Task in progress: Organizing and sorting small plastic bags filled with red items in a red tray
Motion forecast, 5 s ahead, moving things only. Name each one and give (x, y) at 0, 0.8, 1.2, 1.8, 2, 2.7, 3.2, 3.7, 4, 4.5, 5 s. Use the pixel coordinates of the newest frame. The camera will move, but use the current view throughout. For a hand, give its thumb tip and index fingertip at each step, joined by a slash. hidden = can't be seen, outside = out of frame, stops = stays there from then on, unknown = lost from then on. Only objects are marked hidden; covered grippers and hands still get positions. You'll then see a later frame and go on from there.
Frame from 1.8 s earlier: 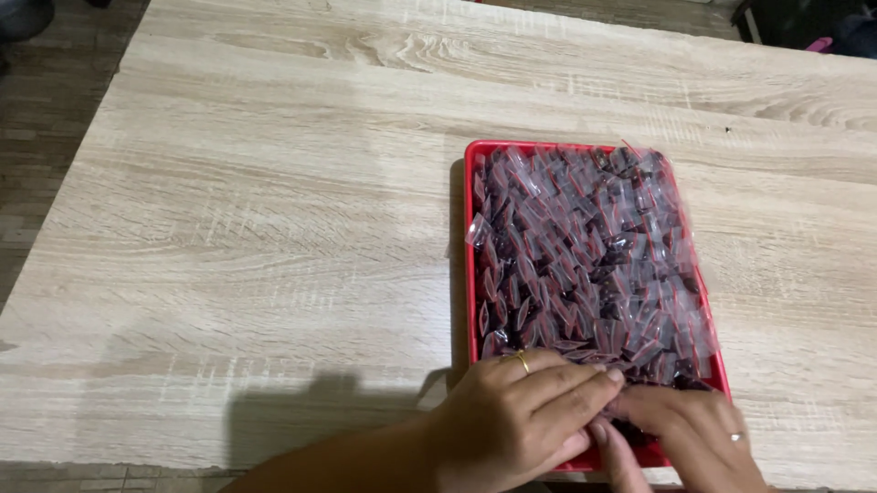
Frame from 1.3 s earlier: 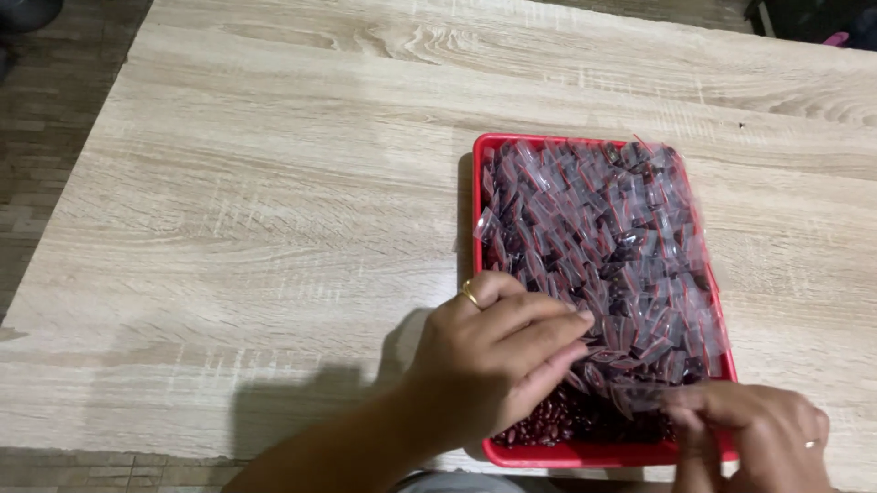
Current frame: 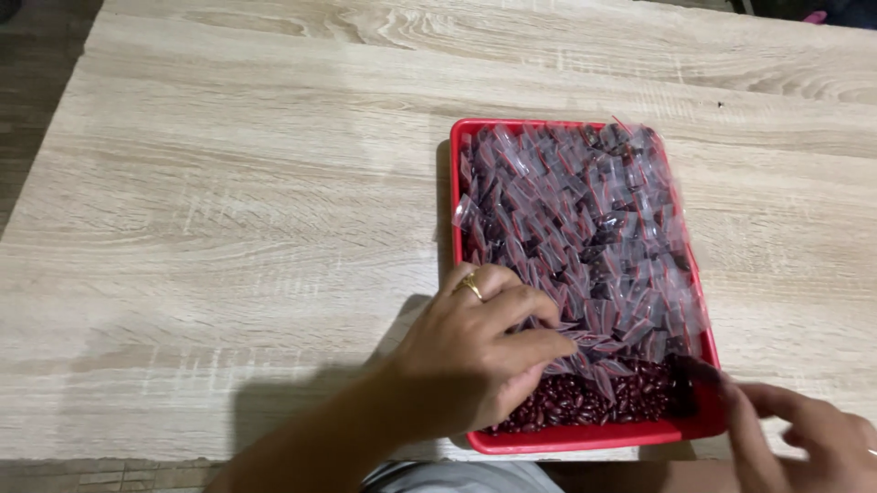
small zip bag of red beans: (695, 370) (605, 385) (587, 396) (519, 360) (511, 354) hidden hidden hidden hidden hidden hidden
small zip bag of red beans: hidden hidden hidden hidden hidden (675, 354) (623, 433) (600, 462) (601, 463) (590, 438) (519, 390)
left hand: (543, 359)/(568, 346) (603, 391)/(601, 351) (596, 386)/(597, 350) (492, 363)/(494, 345) (490, 356)/(495, 344) (512, 380)/(520, 378) (588, 482)/(620, 426) (579, 480)/(616, 455) (583, 487)/(606, 454) (584, 478)/(606, 432) (551, 338)/(555, 308)
right hand: (732, 393)/(741, 386) (615, 420)/(647, 382) (580, 385)/(588, 374) (543, 392)/(532, 356) (526, 383)/(512, 353) (688, 351)/(704, 353) (710, 447)/(707, 438) (646, 460)/(641, 427) (616, 473)/(614, 439) (623, 461)/(608, 425) (533, 400)/(530, 383)

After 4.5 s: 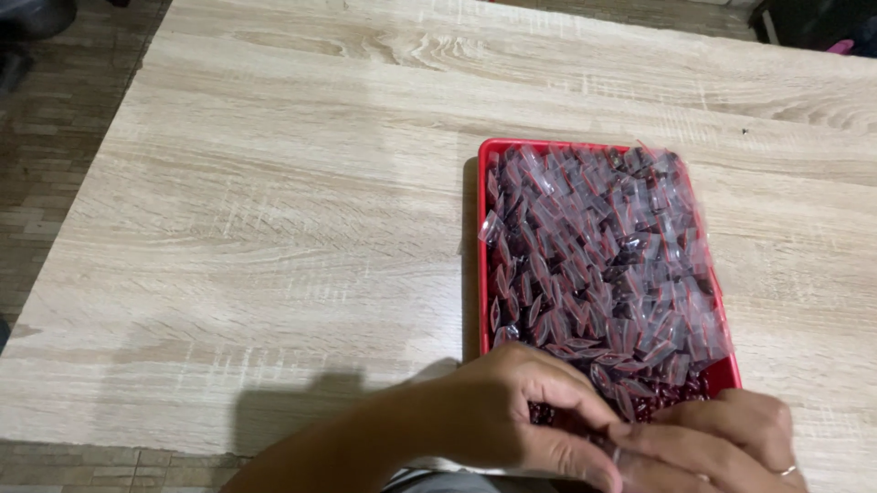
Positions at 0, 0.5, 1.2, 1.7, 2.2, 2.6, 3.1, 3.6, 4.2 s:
small zip bag of red beans: (607, 449) (536, 399) hidden hidden hidden hidden hidden hidden hidden
small zip bag of red beans: hidden hidden (668, 369) (641, 490) (625, 478) (614, 471) (581, 422) (533, 392) hidden
left hand: (601, 486)/(624, 443) (572, 346)/(576, 317) (595, 380)/(595, 354) (612, 466)/(639, 413) (591, 489)/(624, 460) (594, 489)/(622, 451) (548, 423)/(535, 390) (515, 409)/(500, 390) (591, 446)/(581, 412)
right hand: (640, 475)/(625, 438) (550, 408)/(547, 392) (675, 371)/(701, 378) (862, 485)/outside (728, 447)/(686, 460) (630, 470)/(632, 449) (623, 442)/(606, 415) (563, 415)/(548, 385) (703, 361)/(725, 358)

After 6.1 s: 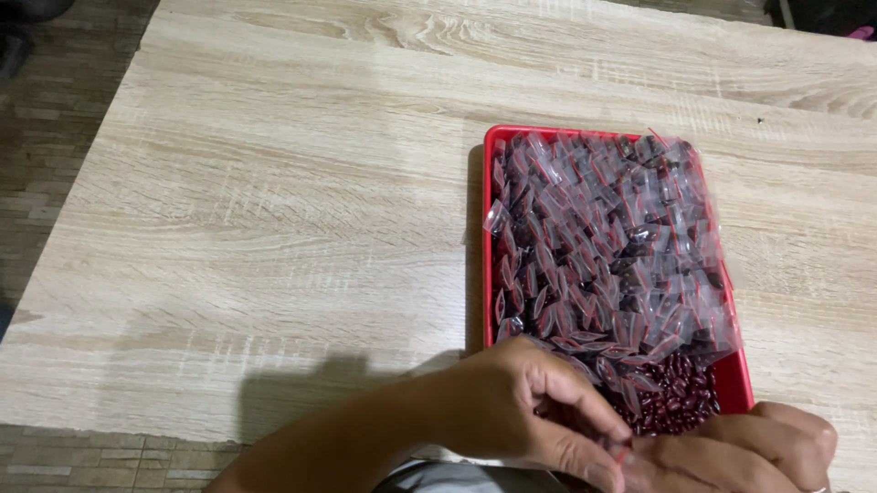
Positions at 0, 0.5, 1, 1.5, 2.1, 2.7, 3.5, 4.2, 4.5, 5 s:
small zip bag of red beans: (617, 449) (615, 422) (572, 394) hidden hidden hidden hidden hidden hidden hidden
small zip bag of red beans: hidden hidden hidden (678, 353) (665, 441) (638, 465) (634, 453) (630, 449) (629, 448) (626, 457)
left hand: (604, 479)/(624, 439) (584, 414)/(582, 384) (554, 400)/(548, 381) (556, 410)/(551, 379) (601, 465)/(636, 424) (595, 479)/(642, 438) (612, 479)/(645, 445) (611, 470)/(641, 434) (614, 474)/(642, 431) (613, 481)/(642, 444)
right hand: (686, 437)/(664, 433) (653, 459)/(649, 415) (589, 409)/(591, 391) (694, 347)/(714, 357) (711, 448)/(693, 427) (640, 461)/(656, 443) (734, 438)/(722, 403) (700, 433)/(703, 412) outside/(671, 452) outside/(650, 443)

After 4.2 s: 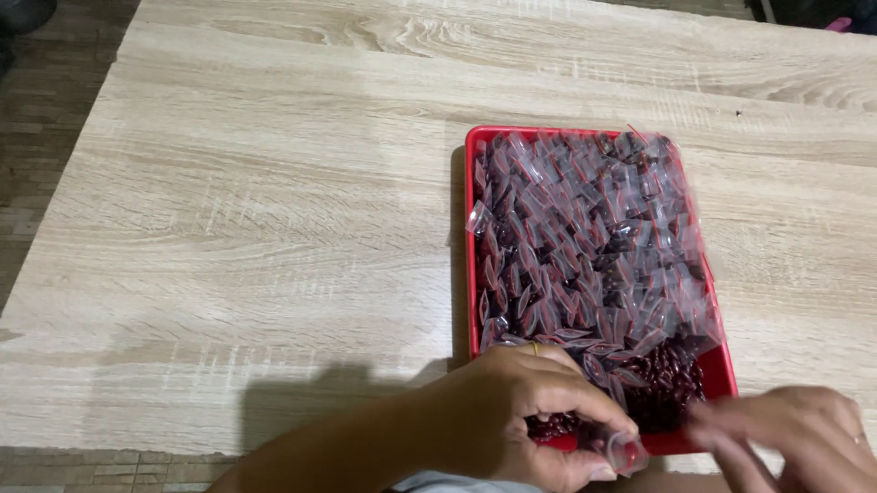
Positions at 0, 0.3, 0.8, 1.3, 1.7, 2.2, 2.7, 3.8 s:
small zip bag of red beans: (621, 449) (621, 448) (618, 456) (682, 433) (594, 386) hidden hidden hidden
small zip bag of red beans: hidden hidden hidden hidden hidden (702, 343) (714, 352) (613, 463)
left hand: (602, 471)/(631, 434) (605, 474)/(632, 430) (605, 482)/(633, 444) (603, 406)/(599, 383) (583, 380)/(553, 384) (571, 373)/(548, 388) (588, 414)/(580, 390) (587, 484)/(620, 450)
right hand: (692, 429)/(694, 408) outside/(663, 449) outside/(642, 442) (749, 444)/(733, 417) (602, 424)/(598, 382) (715, 352)/(735, 343) (755, 357)/(767, 352) (640, 476)/(628, 473)

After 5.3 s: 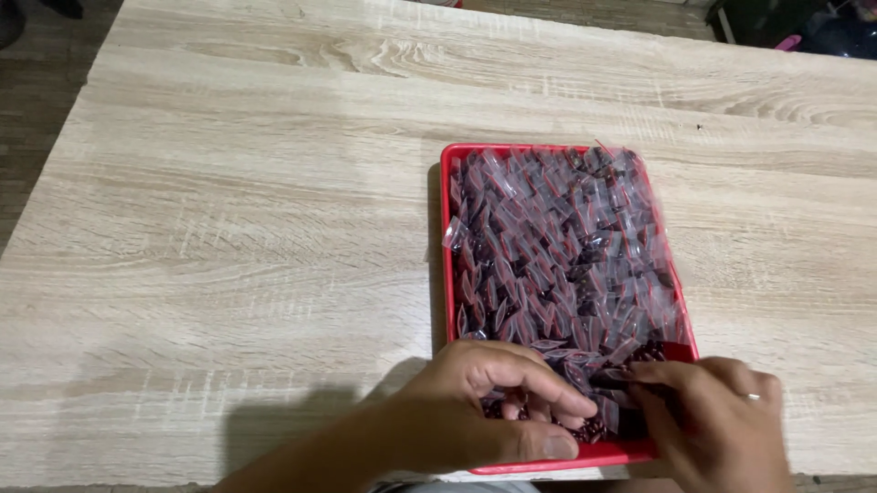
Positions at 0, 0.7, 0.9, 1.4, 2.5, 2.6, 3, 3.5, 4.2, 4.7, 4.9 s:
small zip bag of red beans: hidden (654, 376) (594, 450) (593, 468) (654, 397) (641, 394) hidden hidden hidden hidden hidden
small zip bag of red beans: hidden hidden hidden hidden hidden hidden hidden (628, 338) (464, 405) hidden hidden
left hand: (571, 450)/(590, 413) (590, 458)/(601, 423) outside/(608, 423) outside/(602, 453) (577, 422)/(587, 410) (575, 416)/(592, 411) (635, 434)/(609, 434) (609, 393)/(588, 406) (455, 423)/(440, 362) (561, 413)/(548, 362) (610, 414)/(598, 353)
right hand: (642, 400)/(643, 377) (699, 392)/(689, 387) (641, 464)/(624, 451) (638, 492)/(616, 478) (702, 409)/(687, 391) (669, 401)/(662, 388) (624, 432)/(615, 377) (631, 340)/(640, 338) (487, 424)/(507, 424) (595, 423)/(598, 382) (644, 404)/(644, 380)

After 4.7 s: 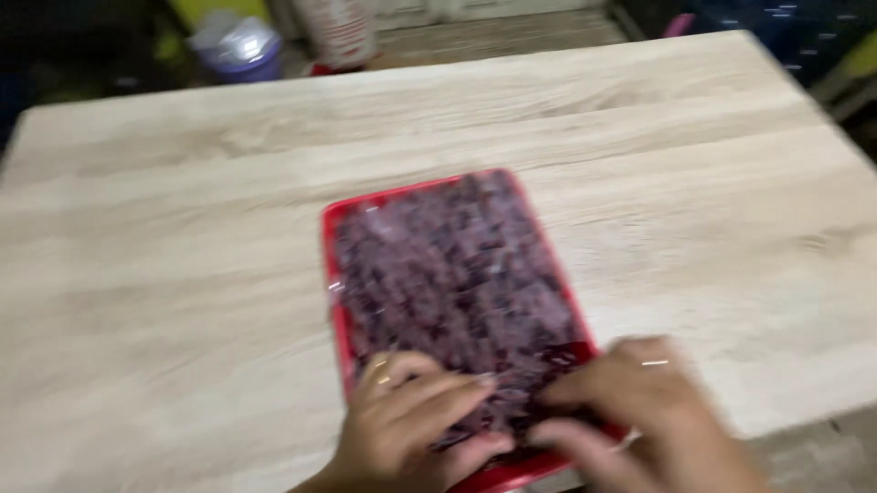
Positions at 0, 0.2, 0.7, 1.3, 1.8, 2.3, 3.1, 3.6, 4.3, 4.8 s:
small zip bag of red beans: hidden hidden (604, 387) (559, 408) (554, 403) (550, 384) hidden hidden hidden hidden
small zip bag of red beans: hidden hidden hidden hidden hidden hidden hidden (590, 354) (582, 354) (557, 393)
left hand: (506, 438)/(486, 389) (558, 434)/(537, 374) (570, 439)/(555, 378) (563, 433)/(554, 380) (553, 424)/(551, 372) (557, 405)/(545, 355) (549, 396)/(539, 404) (548, 395)/(544, 397) (567, 414)/(559, 389) (565, 423)/(556, 362)
right hand: (540, 445)/(541, 403) (618, 418)/(617, 392) (612, 406)/(603, 386) (587, 436)/(574, 394) (568, 417)/(571, 405) (580, 396)/(569, 382) (580, 410)/(586, 407) (612, 349)/(615, 342) (602, 363)/(603, 364) (580, 415)/(581, 413)

